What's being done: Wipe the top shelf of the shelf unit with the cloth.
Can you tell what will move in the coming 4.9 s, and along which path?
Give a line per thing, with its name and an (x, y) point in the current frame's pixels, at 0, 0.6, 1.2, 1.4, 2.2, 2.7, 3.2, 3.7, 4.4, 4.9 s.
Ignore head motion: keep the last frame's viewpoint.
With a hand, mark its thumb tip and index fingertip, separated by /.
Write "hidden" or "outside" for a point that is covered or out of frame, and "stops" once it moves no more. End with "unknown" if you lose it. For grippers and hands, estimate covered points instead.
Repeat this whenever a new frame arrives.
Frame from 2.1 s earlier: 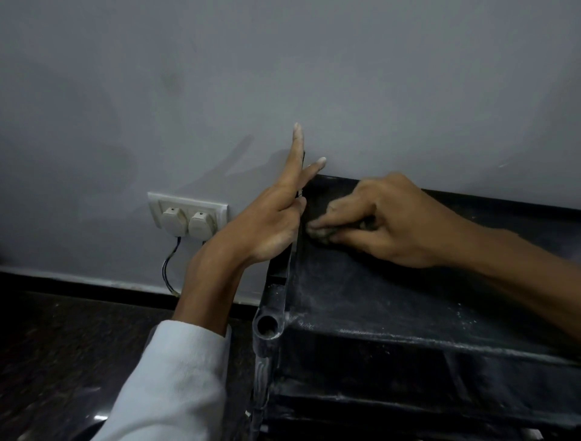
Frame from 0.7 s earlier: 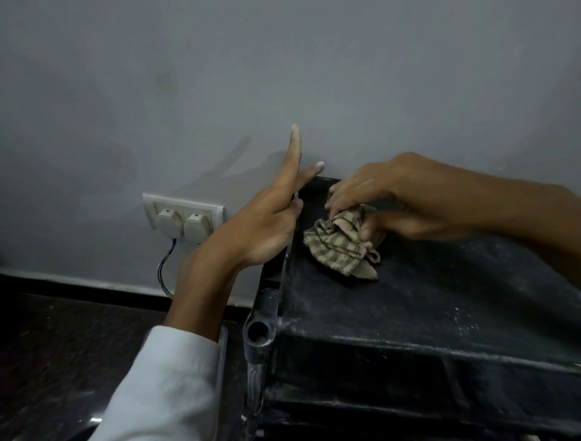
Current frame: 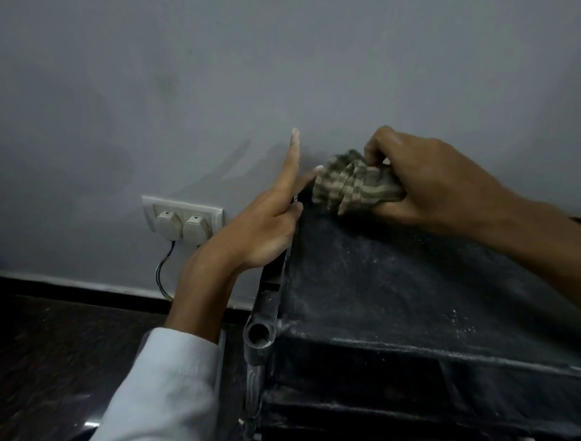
checked beige cloth: (354, 184) (343, 248) (340, 217) (340, 277) (347, 250) (362, 280) (333, 296) (319, 266) (312, 295) (383, 294)
left hand: (296, 206)/(296, 133) (294, 207)/(327, 177) (290, 209)/(325, 185) (292, 208)/(325, 180) (290, 213)/(326, 191) (297, 210)/(324, 193) (290, 215)/(320, 192) (298, 214)/(323, 189) (288, 207)/(323, 188) (291, 203)/(326, 179)
right hand: (365, 207)/(370, 171) (350, 261)/(320, 225) (347, 231)/(325, 200) (356, 286)/(322, 268) (351, 256)/(346, 257) (373, 289)/(351, 287) (343, 301)/(311, 303) (319, 274)/(304, 278) (313, 298)/(285, 294) (394, 311)/(362, 289)

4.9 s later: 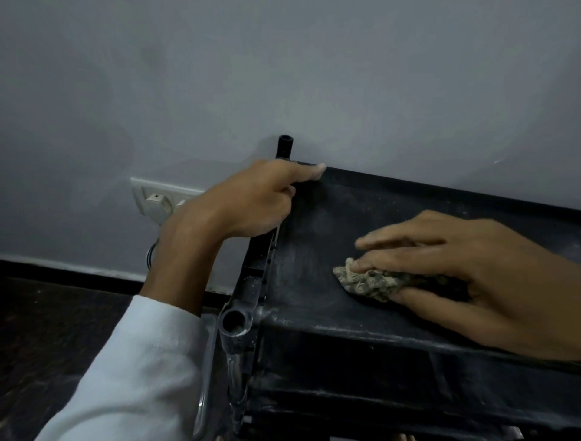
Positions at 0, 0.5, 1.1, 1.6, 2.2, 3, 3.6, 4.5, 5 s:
checked beige cloth: (372, 282) (338, 246) (349, 286) (341, 195) (365, 236) (353, 218) (358, 201) (336, 234) (380, 189)
left hand: (282, 187)/(320, 163) (289, 181)/(334, 150) (286, 187)/(331, 153) (296, 184)/(335, 149) (296, 183)/(333, 147) (296, 184)/(333, 148) (299, 185)/(333, 148) (287, 190)/(332, 151) (287, 190)/(331, 150)
right hand: (383, 299)/(350, 277) (351, 267)/(322, 253) (357, 296)/(324, 271) (353, 201)/(328, 189) (373, 250)/(350, 224) (355, 223)/(342, 198) (363, 205)/(342, 190) (363, 241)/(322, 221) (373, 203)/(356, 173)

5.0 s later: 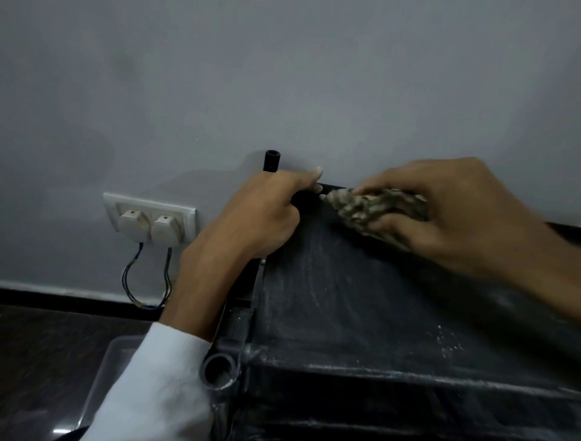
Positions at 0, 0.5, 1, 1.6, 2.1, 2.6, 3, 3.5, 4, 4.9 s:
checked beige cloth: (370, 210) (352, 271) (368, 267) (386, 258) (352, 245) (345, 237) (352, 297) (313, 308) (296, 305) (443, 307)
left hand: (273, 208)/(317, 166) (272, 209)/(318, 167) (276, 203)/(319, 162) (277, 203)/(318, 171) (279, 202)/(319, 169) (276, 210)/(321, 170) (273, 212)/(320, 171) (272, 211)/(319, 173) (273, 209)/(320, 174) (308, 198)/(326, 171)
right hand: (363, 225)/(345, 194) (358, 284)/(322, 239) (402, 316)/(337, 251) (366, 235)/(384, 232) (341, 242)/(326, 218) (340, 244)/(323, 208) (352, 315)/(315, 281) (306, 329)/(278, 296) (291, 311)/(262, 307) (438, 311)/(394, 271)

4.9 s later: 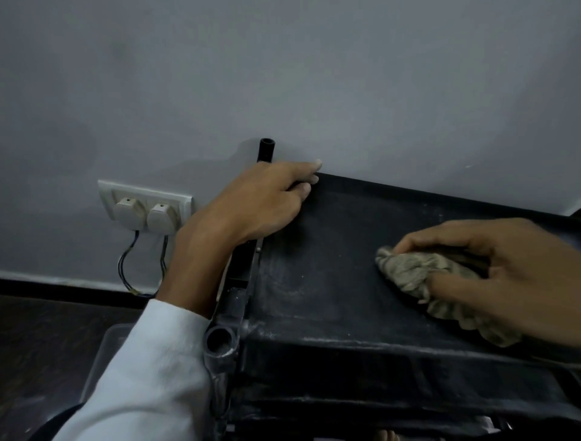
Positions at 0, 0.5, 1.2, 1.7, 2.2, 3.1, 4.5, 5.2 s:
checked beige cloth: (431, 284) (470, 297) (484, 312) (439, 310) (494, 303) (440, 276) (492, 247) (466, 226)
left hand: (305, 185)/(322, 159) (355, 239)/(363, 211) (344, 262)/(361, 217) (338, 258)/(360, 215) (369, 250)/(390, 211) (357, 236)/(355, 202) (353, 232)/(356, 197) (354, 233)/(354, 197)
right hand: (426, 288)/(387, 252) (471, 301)/(440, 282) (498, 304)/(464, 304) (465, 307)/(415, 302) (512, 307)/(467, 278) (444, 278)/(413, 254) (504, 218)/(485, 193) (461, 263)/(488, 245)

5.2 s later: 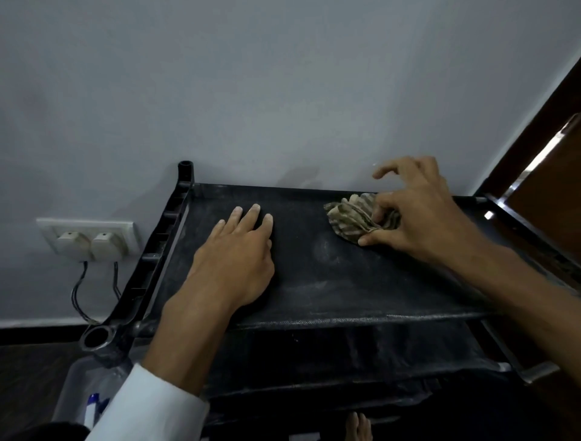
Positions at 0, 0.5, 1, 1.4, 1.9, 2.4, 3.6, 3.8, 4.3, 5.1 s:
checked beige cloth: (360, 217) (369, 227) (377, 193) (371, 221) (360, 219) (364, 212) (284, 217) (333, 247) (363, 260) (317, 281)
left hand: (267, 236)/(269, 205) (266, 237)/(269, 205) (267, 236)/(269, 206) (267, 236)/(269, 205) (268, 237)/(271, 203) (266, 234)/(271, 203) (260, 237)/(267, 208) (260, 236)/(269, 209) (277, 230)/(287, 208) (316, 227)/(327, 213)
right hand: (360, 249)/(379, 230) (365, 240)/(360, 214) (380, 208)/(383, 177) (359, 225)/(359, 202) (360, 223)/(348, 215) (362, 215)/(351, 203) (280, 216)/(272, 212) (333, 250)/(316, 245) (362, 254)/(350, 245) (300, 294)/(290, 276)

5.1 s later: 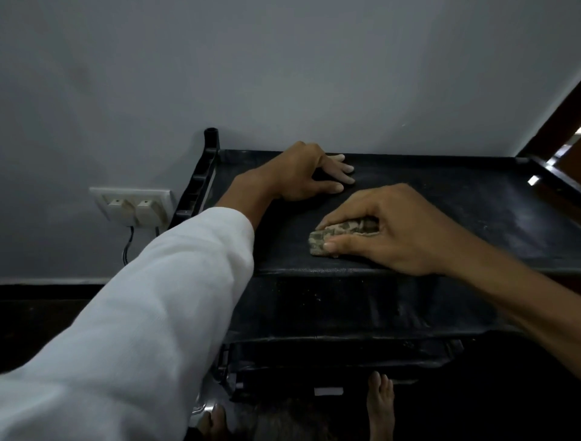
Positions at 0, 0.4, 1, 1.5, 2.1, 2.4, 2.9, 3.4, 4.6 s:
checked beige cloth: (338, 235) (323, 234) (303, 241) (439, 231) (501, 220) (442, 221) (452, 222) (424, 188) (353, 191)
left hand: (339, 189)/(351, 176) (339, 190)/(351, 177) (338, 189)/(353, 177) (339, 191)/(354, 178) (411, 213)/(405, 195) (410, 218)/(404, 201) (400, 220)/(402, 201) (406, 208)/(404, 184) (300, 193)/(295, 171)
right hand: (321, 245)/(313, 231) (302, 243)/(294, 230) (293, 242)/(280, 233) (432, 241)/(413, 230) (481, 196)/(471, 179) (432, 224)/(420, 211) (441, 226)/(429, 214) (417, 190)/(415, 189) (359, 186)/(355, 178)

